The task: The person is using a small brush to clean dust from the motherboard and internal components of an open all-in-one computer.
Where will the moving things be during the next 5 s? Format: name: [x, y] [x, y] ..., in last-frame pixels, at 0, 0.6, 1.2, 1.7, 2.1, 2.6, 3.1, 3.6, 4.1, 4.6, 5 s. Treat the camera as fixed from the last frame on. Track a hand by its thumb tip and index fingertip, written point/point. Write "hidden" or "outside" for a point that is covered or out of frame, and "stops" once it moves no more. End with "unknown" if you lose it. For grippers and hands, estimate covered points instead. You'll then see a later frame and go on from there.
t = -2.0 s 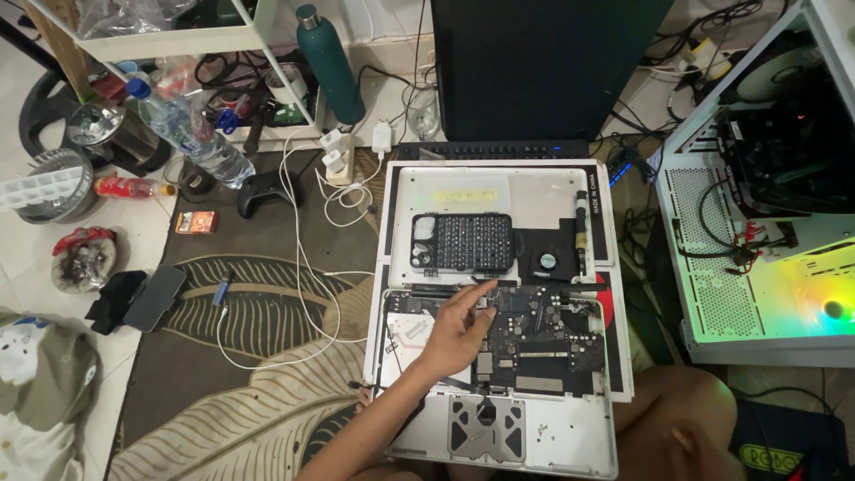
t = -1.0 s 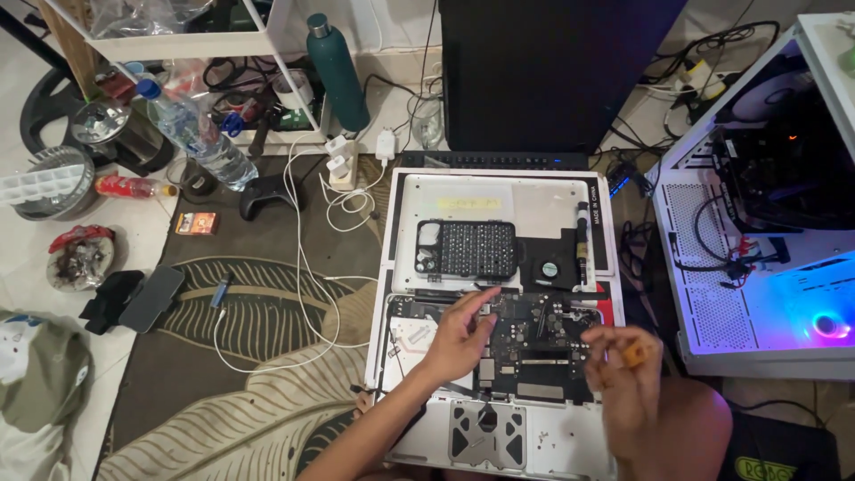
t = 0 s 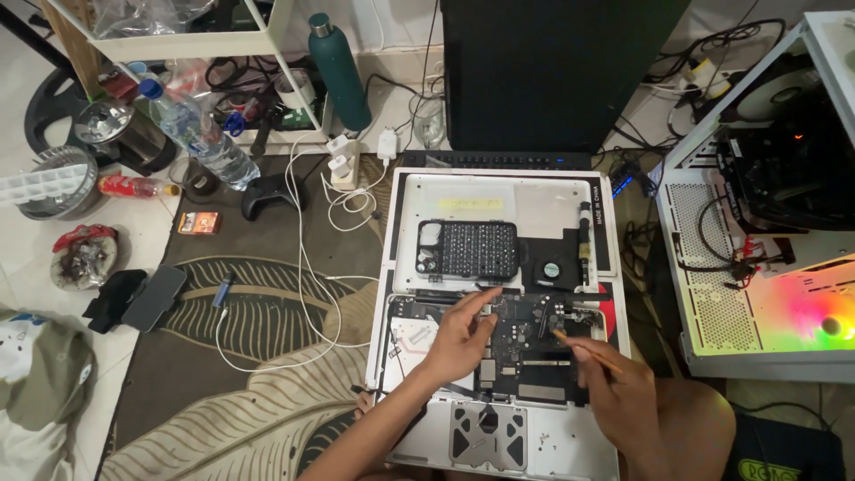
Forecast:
small orange-handled brush: [585, 350] [587, 355] [583, 360] [582, 362] [581, 363] [575, 369] stops
right hand: [580, 355]/[566, 341] [577, 366]/[570, 347] [585, 365]/[575, 356] [579, 367]/[571, 357] [579, 367]/[571, 358] [576, 369]/[568, 364] stops

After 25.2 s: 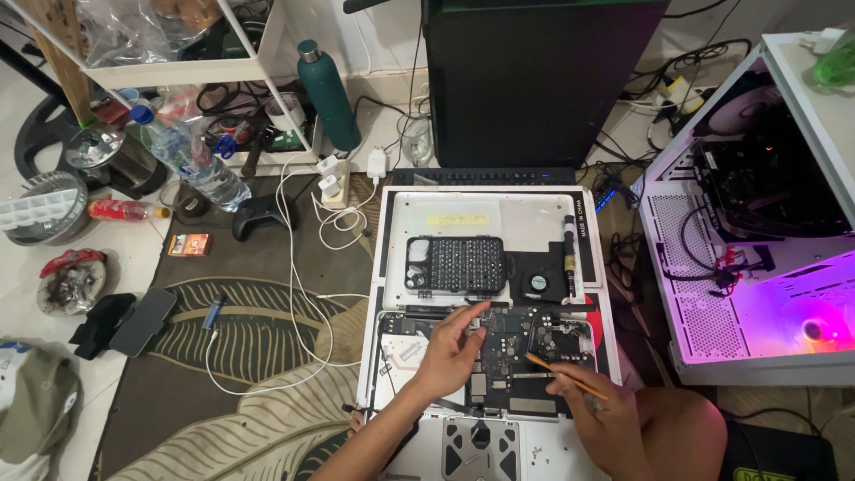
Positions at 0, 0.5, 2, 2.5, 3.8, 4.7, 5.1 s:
small orange-handled brush: [565, 375] [565, 375] [566, 375] [566, 375] [540, 375] stops
right hand: [560, 385]/[555, 369] [561, 384]/[555, 370] [560, 385]/[556, 370] [562, 386]/[556, 372] [533, 383]/[525, 372] stops

